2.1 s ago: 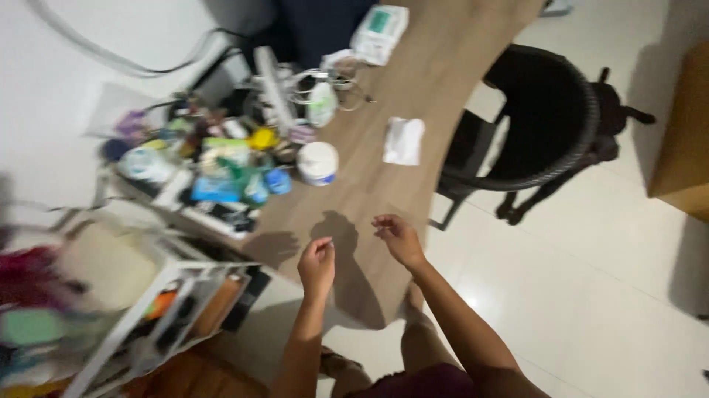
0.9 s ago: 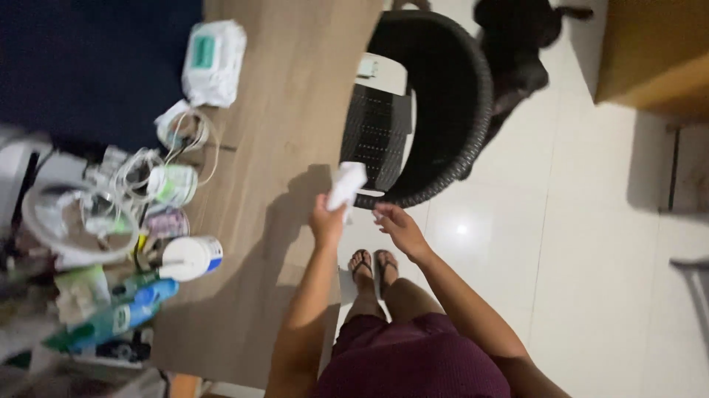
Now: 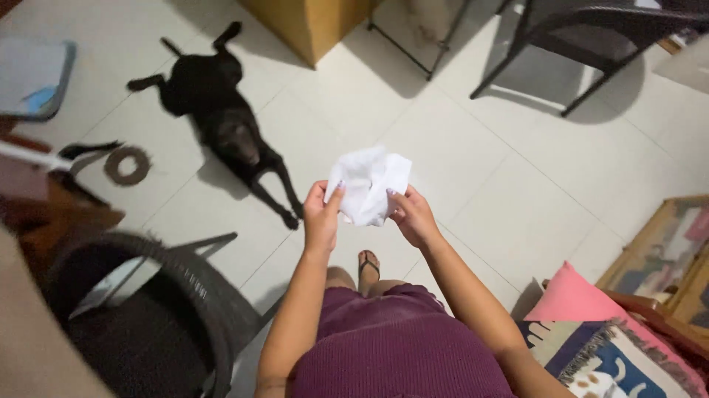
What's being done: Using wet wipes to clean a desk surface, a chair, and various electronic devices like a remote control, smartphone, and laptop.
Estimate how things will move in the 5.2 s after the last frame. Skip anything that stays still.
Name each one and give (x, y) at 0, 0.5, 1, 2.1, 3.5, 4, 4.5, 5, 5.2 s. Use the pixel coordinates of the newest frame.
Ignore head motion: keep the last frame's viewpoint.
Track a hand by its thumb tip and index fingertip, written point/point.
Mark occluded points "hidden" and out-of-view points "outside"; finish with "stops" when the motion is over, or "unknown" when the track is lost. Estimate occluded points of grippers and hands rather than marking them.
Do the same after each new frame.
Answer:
white wet wipe: (369, 185) (389, 98) (423, 38) outside (514, 3) outside stops
left hand: (339, 186)/(337, 186) (361, 67)/(358, 48) outside outside outside outside outside outside outside
right hand: (387, 193)/(386, 184) (427, 72)/(426, 63) outside outside outside outside outside outside outside

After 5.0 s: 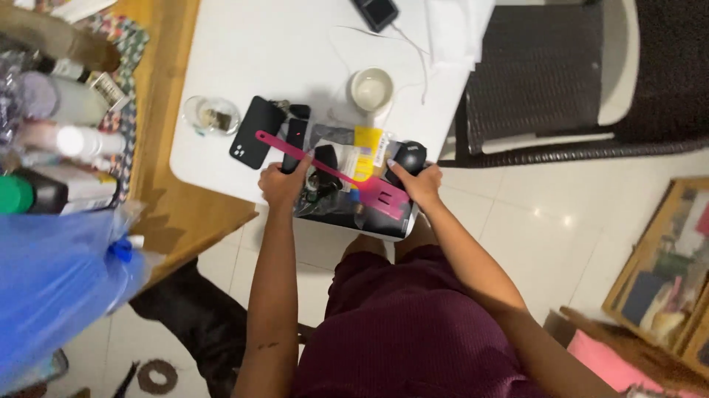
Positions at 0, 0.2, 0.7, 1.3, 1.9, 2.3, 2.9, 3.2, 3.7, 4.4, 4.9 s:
black laptop: (349, 182) (351, 179) (347, 199) (333, 358) outside outside outside outside outside outside outside
pink fly swatter: (332, 172) (332, 172) (329, 206) outside outside outside outside outside outside outside outside
clear zip bag of toiletries: (345, 166) (345, 166) (342, 191) (321, 374) outside outside outside outside outside outside outside
black key pouch with keys: (322, 175) (322, 175) (317, 202) outside outside outside outside outside outside outside outside
black computer mouse: (407, 159) (408, 159) (403, 162) (318, 286) outside outside outside outside outside outside outside
left hand: (312, 157)/(283, 168) (318, 153)/(284, 162) (303, 182)/(282, 201) outside outside outside outside outside outside outside outside
right hand: (391, 167)/(427, 166) (391, 158)/(417, 170) (386, 168)/(411, 170) (319, 339)/(330, 302) outside outside outside outside outside outside outside

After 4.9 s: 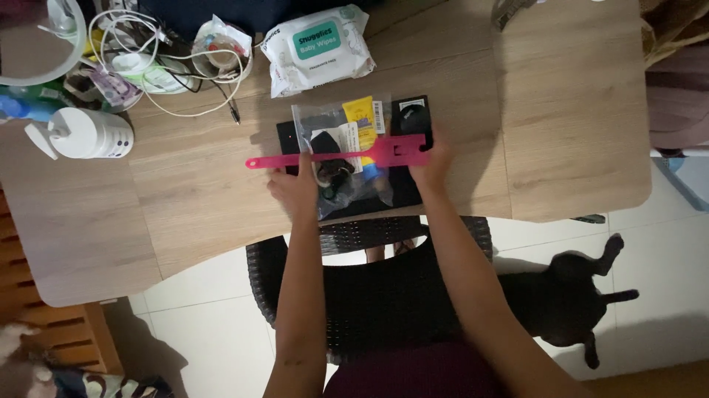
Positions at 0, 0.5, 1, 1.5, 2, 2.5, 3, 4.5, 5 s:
pink fly swatter: (338, 156) (344, 159) (426, 147) (547, 98) (487, 7) outside outside stops
clear zip bag of toiletries: (345, 151) (343, 152) (343, 152) (343, 152) (343, 152) (343, 152) (350, 150) (371, 140) (451, 16)
black key pouch with keys: (329, 158) (328, 156) (328, 156) (328, 156) (328, 156) (328, 156) (330, 160) (344, 186) (410, 90)
left hand: (309, 151)/(278, 169) (298, 174)/(301, 156) (364, 172)/(368, 162) (479, 127)/(484, 111) (456, 129)/(447, 106) (431, 125)/(424, 112) (330, 172)/(316, 170) (326, 172)/(326, 173) (403, 59)/(404, 64)
right hand: (402, 129)/(410, 138) (402, 179)/(423, 143) (445, 182)/(446, 165) (505, 112)/(504, 107) (464, 19)/(463, 20) (448, 9)/(441, 11) (388, 104)/(392, 91) (380, 158)/(375, 145) (468, 62)/(470, 25)

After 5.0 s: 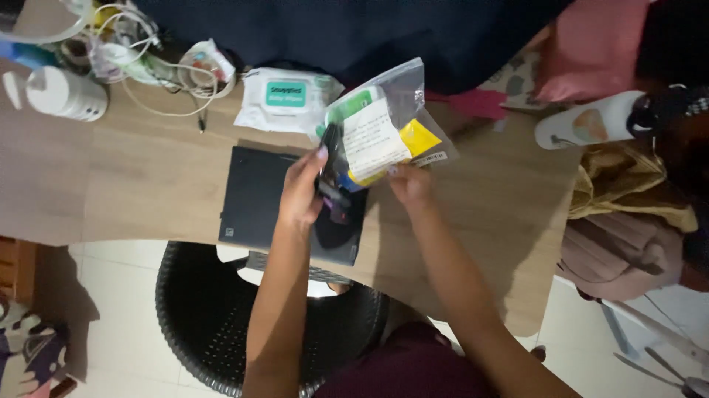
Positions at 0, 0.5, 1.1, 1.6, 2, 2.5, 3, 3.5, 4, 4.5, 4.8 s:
clear zip bag of toiletries: (382, 127) (379, 96) stops
black key pouch with keys: (332, 171) (344, 113) (389, 132) (445, 152) (436, 154) stops
black computer mouse: (337, 217) (337, 217) (337, 217) (337, 217) (337, 217) (337, 217) (348, 196) (391, 225) (396, 222) (392, 234) (384, 232)
left hand: (323, 149)/(330, 150) (344, 91)/(342, 89) (400, 132)/(389, 128) (461, 155)/(439, 149) (447, 150)/(420, 147) (435, 156)/(421, 151) (367, 207)/(327, 186) (387, 233)/(402, 213) (398, 245)/(411, 244) (313, 251)/(262, 254) (317, 249)/(267, 250)
right hand: (385, 169)/(394, 141) (395, 133)/(412, 117) (413, 175)/(414, 163) (454, 177)/(447, 171) (448, 174)/(454, 163) (455, 176)/(465, 160) (393, 203)/(397, 183) (420, 215)/(422, 200) (419, 239)/(419, 224) (385, 261)/(400, 210) (376, 257)/(392, 211)

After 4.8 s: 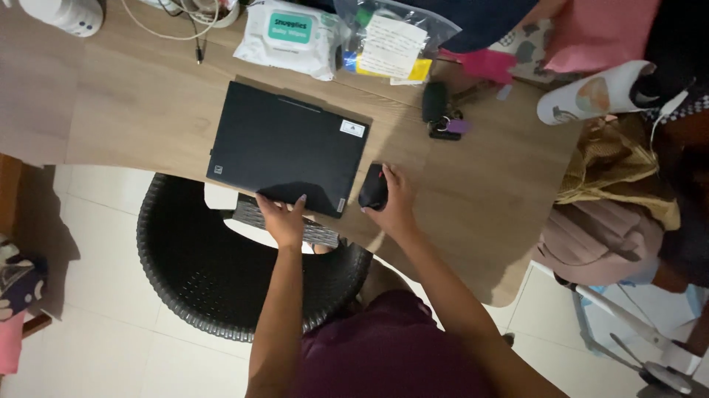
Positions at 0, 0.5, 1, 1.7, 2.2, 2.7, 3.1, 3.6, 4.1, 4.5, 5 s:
left hand: (305, 196)/(255, 192) (305, 196)/(254, 192) (295, 192)/(254, 186) (155, 339)/(138, 329) outside outside outside outside outside outside outside
right hand: (364, 210)/(385, 166) (344, 165)/(366, 118) (322, 145)/(335, 112) (146, 335)/(120, 336) outside outside outside outside outside outside outside

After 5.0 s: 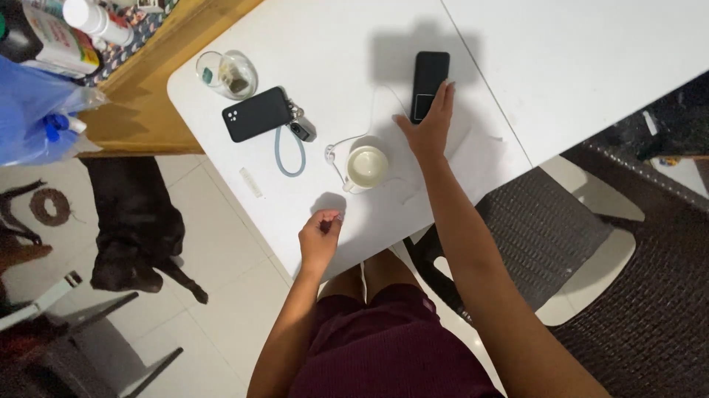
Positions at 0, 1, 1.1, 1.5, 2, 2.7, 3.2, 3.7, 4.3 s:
black power bank with white cable: (430, 86) (409, 121) (395, 137) (294, 234) (128, 380) outside (73, 361) (101, 250) (171, 190)
left hand: (338, 222)/(340, 218) (334, 219)/(335, 215) (331, 223)/(332, 219) (254, 250)/(259, 234) (145, 353)/(149, 337) outside (66, 348)/(82, 320) (106, 228)/(130, 211) (189, 182)/(207, 173)
right hand: (400, 117)/(447, 84) (394, 152)/(429, 115) (383, 169)/(417, 132) (313, 260)/(313, 217) (170, 390)/(132, 360) (104, 378)/(107, 385) (67, 307)/(77, 315) (150, 191)/(162, 210) (193, 155)/(196, 159)

